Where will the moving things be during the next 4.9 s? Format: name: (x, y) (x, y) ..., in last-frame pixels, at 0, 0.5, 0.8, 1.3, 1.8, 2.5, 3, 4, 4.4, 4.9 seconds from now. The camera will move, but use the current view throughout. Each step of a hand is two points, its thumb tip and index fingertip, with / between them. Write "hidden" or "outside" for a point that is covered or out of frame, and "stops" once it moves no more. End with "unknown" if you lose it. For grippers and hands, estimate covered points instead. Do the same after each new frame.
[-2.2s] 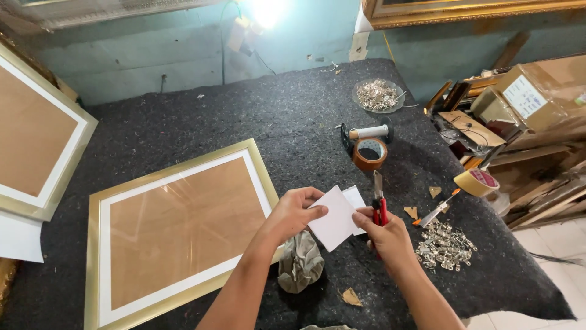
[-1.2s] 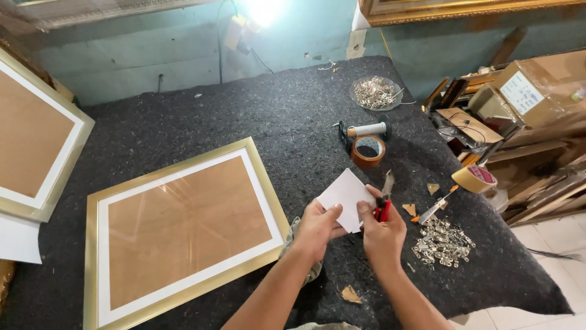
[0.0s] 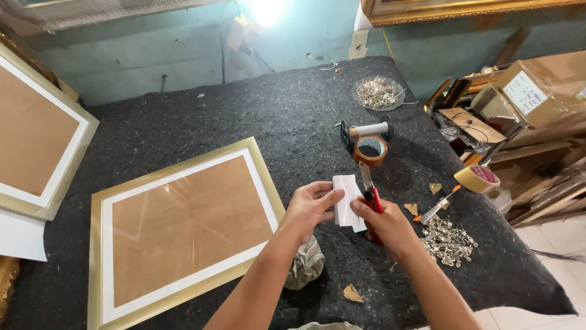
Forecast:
red utility knife: (373, 196) (378, 194) (382, 195) (392, 193) (391, 198) (387, 197) (391, 197) (392, 196) (368, 207) (373, 196)
folded white paper sheets: (347, 200) (349, 199) (343, 199) (352, 201) (350, 202) (348, 206) (349, 207) (346, 204) (334, 200) (341, 203)
left hand: (345, 189)/(340, 187) (347, 188)/(344, 185) (337, 200)/(329, 186) (340, 199)/(341, 193) (338, 202)/(336, 196) (345, 209)/(337, 203) (343, 208)/(340, 196) (342, 201)/(340, 196) (333, 197)/(333, 197) (340, 190)/(343, 193)
right hand: (349, 203)/(353, 212) (350, 203)/(353, 205) (367, 197)/(358, 199) (370, 197)/(369, 201) (361, 201)/(372, 207) (356, 202)/(367, 209) (357, 204)/(369, 208) (359, 201)/(367, 208) (354, 205)/(355, 213) (340, 206)/(356, 200)

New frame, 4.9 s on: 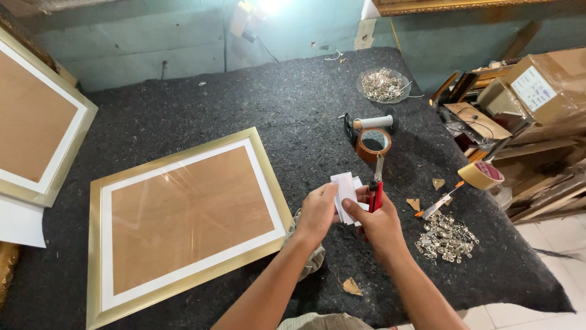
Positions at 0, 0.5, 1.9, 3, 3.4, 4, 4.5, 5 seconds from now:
red utility knife: (376, 191) (372, 197) (365, 208) (356, 208) (355, 208) (346, 209) (350, 209) (342, 216)
folded white paper sheets: (344, 197) (348, 197) (344, 198) (326, 210) stops
left hand: (343, 184)/(346, 187) (349, 188)/(352, 187) (339, 200)/(339, 194) (318, 212)/(323, 212) stops
right hand: (343, 201)/(359, 194) (344, 205)/(350, 201) (340, 218)/(354, 224) (359, 207)/(367, 218) (357, 208)/(368, 221) (347, 208)/(363, 216) (349, 209)/(368, 218) (342, 218)/(351, 221)

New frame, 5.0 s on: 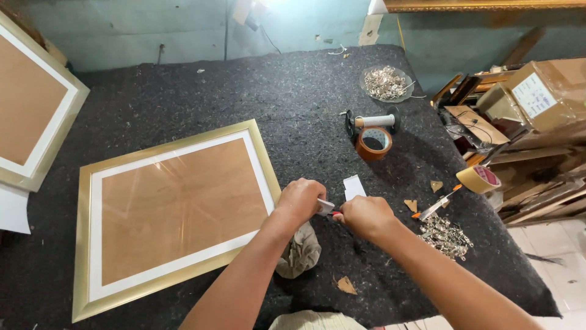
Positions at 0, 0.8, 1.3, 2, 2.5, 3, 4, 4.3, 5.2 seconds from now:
gold picture frame with white mat: (178, 211) (178, 211) (178, 211) (178, 211) (178, 211) (195, 204) (199, 156) (199, 160) (161, 170)
red utility knife: (338, 214) (347, 230) (395, 203) (388, 219) stops
folded white paper sheets: (324, 206) (298, 187) (362, 207) (362, 207) (362, 207) (362, 207) (362, 207) (362, 207) (354, 202)
crumpled gray cloth: (299, 251) (299, 251) (299, 251) (339, 224) (336, 228) stops
left hand: (319, 209)/(321, 206) (295, 189)/(291, 180) (343, 191)/(320, 173) (339, 252)/(333, 231) (279, 238)/(280, 250) (125, 258)/(96, 255) outside outside (294, 104)/(253, 101)
right hand: (339, 216)/(348, 219) (344, 237)/(359, 243) (397, 216)/(404, 196) (345, 217)/(338, 206) (347, 207)/(339, 201) (258, 203)/(263, 183) (264, 137)/(279, 144) (292, 137)/(283, 149) (350, 210)/(355, 195)

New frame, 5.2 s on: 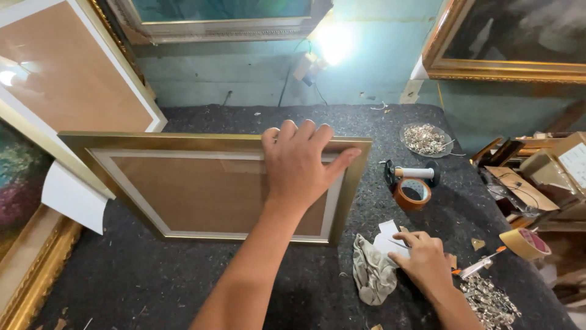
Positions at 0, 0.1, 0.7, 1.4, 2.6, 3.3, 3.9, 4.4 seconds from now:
gold picture frame with white mat: (224, 192) (229, 189) (228, 186) (223, 184) (224, 181) (228, 182) (239, 188) (234, 192)
small white paper strip: hidden hidden hidden hidden (424, 234) (419, 218) (396, 158) (368, 152)
left hand: (360, 150)/(326, 144) (360, 144)/(327, 139) (358, 144)/(325, 141) (356, 143)/(322, 140) (357, 142)/(324, 139) (358, 141)/(325, 139) (360, 157)/(351, 137) (357, 150)/(355, 138)
right hand: (389, 253)/(393, 240) (392, 259)/(396, 244) (389, 257)/(393, 254) (402, 253)/(395, 245) (423, 237)/(426, 238) (414, 230)/(431, 211) (408, 165)/(406, 160) (365, 166)/(364, 166)

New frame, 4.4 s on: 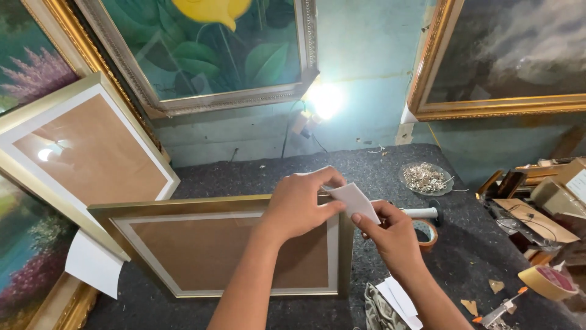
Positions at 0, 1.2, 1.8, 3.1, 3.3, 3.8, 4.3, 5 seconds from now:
gold picture frame with white mat: (233, 251) (228, 245) (231, 243) (231, 234) (234, 228) (237, 226) (238, 229) (238, 245)
small white paper strip: (355, 204) (348, 194) (345, 189) (339, 175) (338, 174) (340, 173) (340, 175) (346, 188)
metal stapler with orange tips: (500, 310) (500, 310) (500, 310) (500, 310) (500, 310) (500, 310) (495, 313) (455, 269)
left hand: (343, 203)/(340, 192) (343, 199)/(318, 196) (343, 196)/(314, 192) (339, 178)/(329, 181) (339, 174)/(326, 177) (341, 176)/(325, 176) (340, 177)/(323, 179) (349, 194)/(334, 190)
right hand: (355, 216)/(356, 215) (351, 208)/(357, 213) (334, 240)/(362, 206) (419, 290)/(418, 285) (442, 318)/(441, 310) (421, 310)/(422, 300) (500, 325)/(481, 312) (449, 251)/(455, 239)

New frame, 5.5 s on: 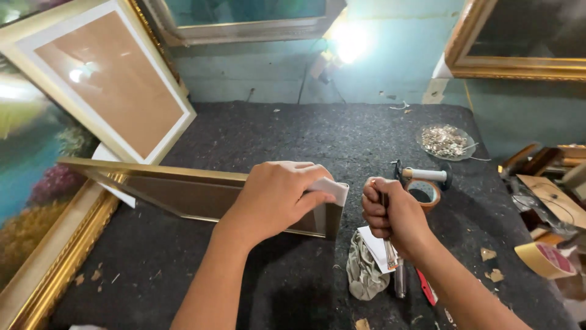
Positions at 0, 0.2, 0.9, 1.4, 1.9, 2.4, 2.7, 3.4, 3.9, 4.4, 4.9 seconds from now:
gold picture frame with white mat: (215, 200) (195, 219) (195, 287) (188, 289) (185, 294) (187, 295) (189, 296) (183, 296) (165, 246) (203, 211) (219, 206)
small white paper strip: (331, 191) (328, 226) outside outside outside outside outside outside (307, 235) (321, 186) (323, 170)
metal stapler with orange tips: (387, 229) (371, 218) (326, 320) outside (345, 321) outside outside outside (346, 250) (360, 206) (345, 221)
left hand: (331, 196)/(329, 182) (331, 233)/(325, 220) outside outside outside outside outside outside (301, 246)/(290, 239) (319, 178)/(312, 175) (320, 158)/(317, 159)
right hand: (375, 180)/(375, 197) (363, 194)/(358, 207) outside/(326, 297) outside/(325, 314) (360, 303)/(346, 305) outside/(329, 310) outside/(322, 319) outside/(324, 294) (331, 226)/(323, 219) (336, 177)/(335, 179) (347, 164)/(333, 171)

